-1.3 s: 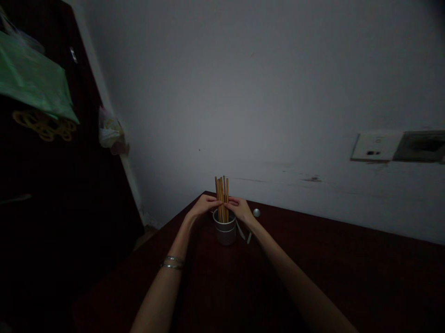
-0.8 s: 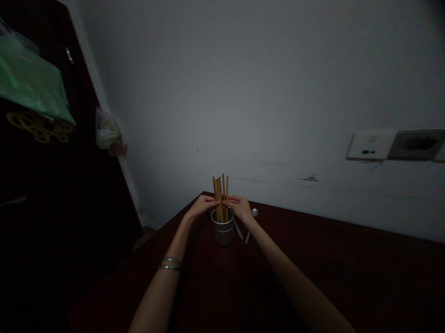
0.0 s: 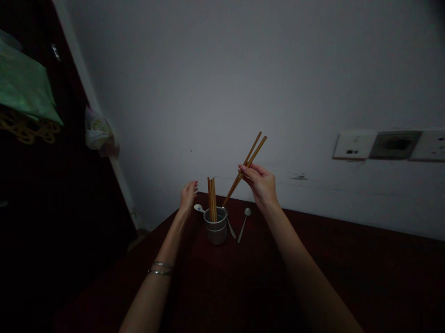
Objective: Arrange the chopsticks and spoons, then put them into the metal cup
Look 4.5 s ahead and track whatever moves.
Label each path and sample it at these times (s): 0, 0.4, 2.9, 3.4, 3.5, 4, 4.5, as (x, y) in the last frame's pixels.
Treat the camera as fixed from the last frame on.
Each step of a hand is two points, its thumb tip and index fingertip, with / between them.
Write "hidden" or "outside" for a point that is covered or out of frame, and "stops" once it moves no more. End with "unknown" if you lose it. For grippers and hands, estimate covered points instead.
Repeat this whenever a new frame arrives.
wooden chopstick: (245, 170) (241, 161) (268, 230) stops
wooden chopstick: (243, 167) (234, 159) hidden (224, 204) (224, 204) hidden hidden
left hand: (196, 181)/(200, 183) (233, 181)/(231, 175) unknown
right hand: (243, 168)/(243, 165) (233, 168)/(232, 163) (260, 221)/(261, 222) (243, 204)/(242, 204) (236, 203)/(235, 202) (214, 202)/(212, 201) (213, 201)/(213, 200)

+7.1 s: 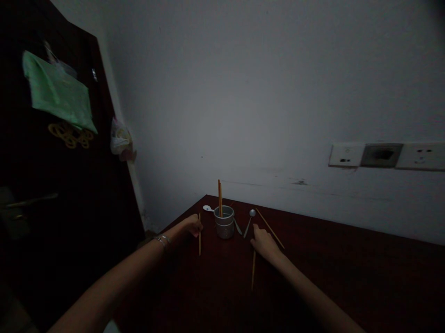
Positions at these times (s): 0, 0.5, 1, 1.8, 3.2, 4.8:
wooden chopstick: (254, 261) (246, 255) (242, 253) (244, 248) stops
wooden chopstick: hidden hidden hidden (220, 197) (216, 190) (179, 228)
wooden chopstick: hidden hidden hidden (221, 200) (227, 194) (217, 267)
right hand: (256, 240)/(254, 227) (252, 238)/(248, 230) (248, 232)/(246, 231) (240, 204)/(236, 201) (225, 193)/(226, 189) (211, 248)/(209, 245)

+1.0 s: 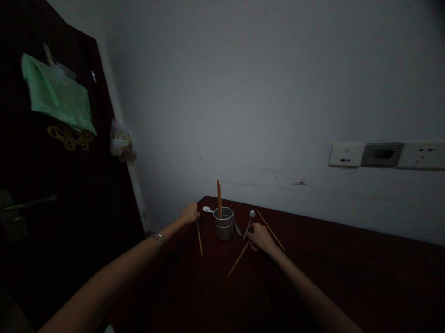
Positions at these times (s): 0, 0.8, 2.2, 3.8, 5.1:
wooden chopstick: hidden (219, 198) (214, 191) (178, 229) (178, 231)
wooden chopstick: hidden (220, 201) (226, 195) (216, 270) (212, 268)
left hand: (200, 214)/(199, 213) (224, 199)/(223, 199) (218, 191)/(220, 193) (186, 225)/(186, 225) (190, 224)/(188, 222)
right hand: (248, 233)/(246, 233) (239, 205)/(235, 202) (224, 194)/(225, 190) (210, 250)/(208, 247) (212, 250)/(212, 249)

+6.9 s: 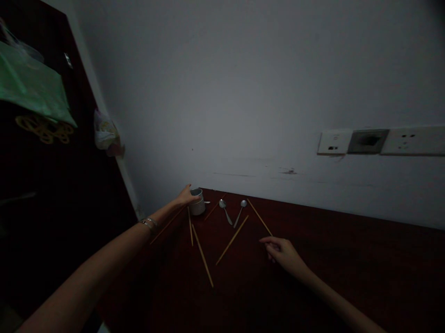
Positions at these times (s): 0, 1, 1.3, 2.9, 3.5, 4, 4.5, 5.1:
wooden chopstick: (202, 253) (202, 253) (202, 253) (202, 253) (203, 254) (206, 238) (205, 234) (203, 236)
right hand: (266, 245)/(259, 243) (218, 203)/(218, 203) (208, 201)/(210, 201) (210, 214)/(210, 213) (205, 247)/(201, 234) (206, 235)/(214, 219) (221, 223)/(219, 222) (237, 212)/(239, 209)

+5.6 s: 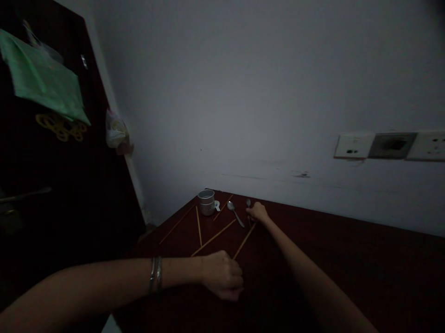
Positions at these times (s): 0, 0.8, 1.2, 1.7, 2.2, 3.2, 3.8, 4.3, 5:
long metal spoon: (238, 222) (214, 236) (213, 244) (217, 249) (223, 254) stops
left hand: (239, 292)/(231, 286) (244, 308)/(239, 295) (244, 310)/(240, 297) (243, 309)/(240, 296) (256, 308)/(252, 296) (315, 254)/(312, 243) (310, 252)/(311, 243) (310, 255)/(312, 245) (310, 256)/(311, 245)

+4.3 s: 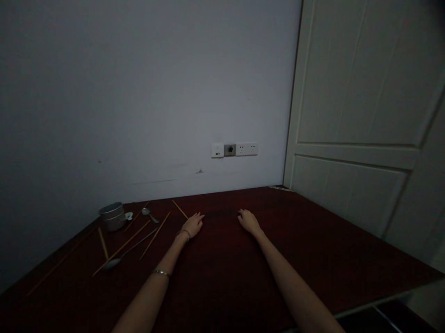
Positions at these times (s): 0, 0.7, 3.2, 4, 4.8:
wooden chopstick: (181, 211) (181, 211) (181, 210) (201, 205) (209, 217)
wooden chopstick: (156, 234) (156, 234) hidden (185, 213) (205, 220)
right hand: (240, 216)/(238, 213) (240, 216)/(238, 212) (181, 209)/(181, 209) (199, 202)/(198, 204) (207, 212)/(207, 213)

